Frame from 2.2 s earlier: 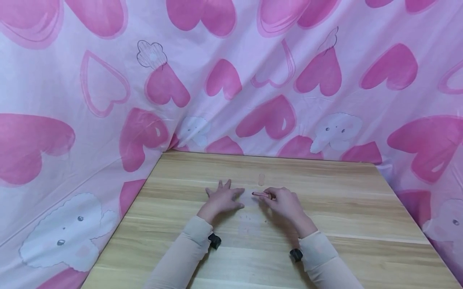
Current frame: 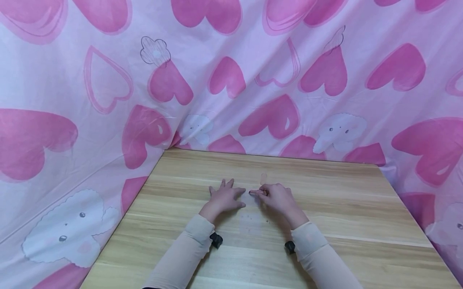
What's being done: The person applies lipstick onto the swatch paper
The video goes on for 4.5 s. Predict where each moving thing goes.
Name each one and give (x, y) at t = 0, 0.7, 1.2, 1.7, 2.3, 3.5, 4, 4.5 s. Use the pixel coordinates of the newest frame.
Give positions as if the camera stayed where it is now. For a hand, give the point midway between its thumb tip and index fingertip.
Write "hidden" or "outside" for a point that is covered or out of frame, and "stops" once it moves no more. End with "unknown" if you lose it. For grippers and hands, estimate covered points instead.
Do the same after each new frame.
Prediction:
right hand: (258, 196) (257, 198) (257, 199) (256, 201) stops

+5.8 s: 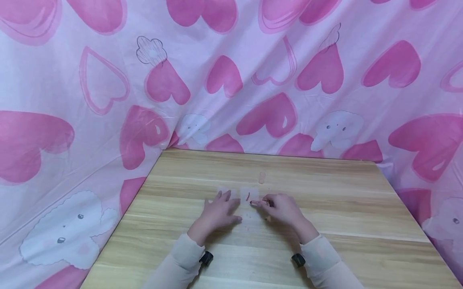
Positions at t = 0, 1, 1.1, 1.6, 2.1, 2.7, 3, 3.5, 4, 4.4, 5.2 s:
red lipstick in rose-gold tube: (260, 203) (259, 207) (259, 207) (259, 207) (259, 209) (259, 212) (258, 213) (257, 214) (257, 214) (257, 216) (256, 222)
right hand: (261, 207) (261, 211) (260, 211) (261, 212) (261, 213) (260, 216) (260, 217) (259, 218) (259, 218) (259, 220) (258, 226)

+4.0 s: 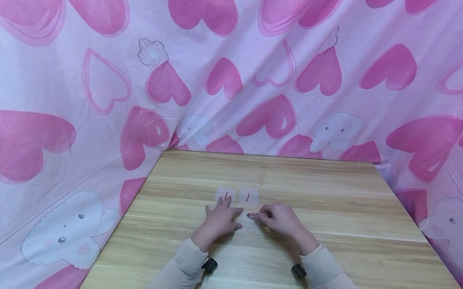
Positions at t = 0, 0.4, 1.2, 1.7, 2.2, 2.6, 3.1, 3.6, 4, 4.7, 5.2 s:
red lipstick in rose-gold tube: (257, 214) (257, 216) (256, 222) (256, 225) (255, 227) (260, 220) (260, 215) (262, 210) (264, 204) (262, 190) (262, 194)
right hand: (258, 218) (258, 220) (258, 226) (257, 230) (258, 232) (261, 226) (262, 219) (264, 215) (266, 209) (264, 193) (262, 199)

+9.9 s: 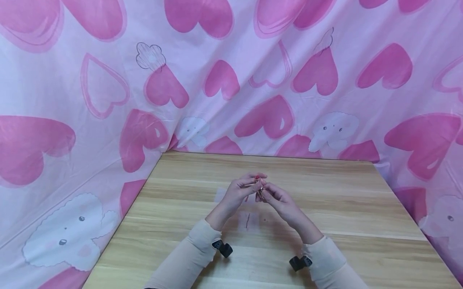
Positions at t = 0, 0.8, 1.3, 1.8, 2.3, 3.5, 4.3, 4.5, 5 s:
red lipstick in rose-gold tube: (260, 189) (260, 188) (262, 195) (261, 190) (260, 189) (273, 181) stops
left hand: (266, 184) (266, 182) (267, 190) (266, 186) (266, 184) (260, 177) (264, 175) (265, 173) (265, 164)
right hand: (260, 193) (260, 191) (262, 198) (261, 194) (261, 193) (272, 188) stops

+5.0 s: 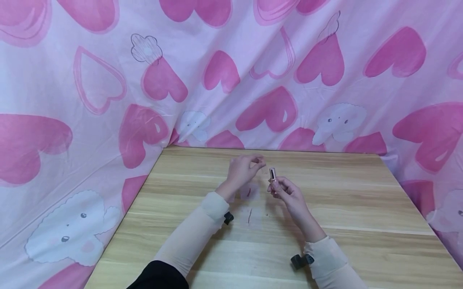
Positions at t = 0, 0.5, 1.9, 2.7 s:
clear pink lipstick cap: (263, 165) (267, 162) (272, 173) hidden
left hand: (266, 160) (267, 153) (275, 170) unknown

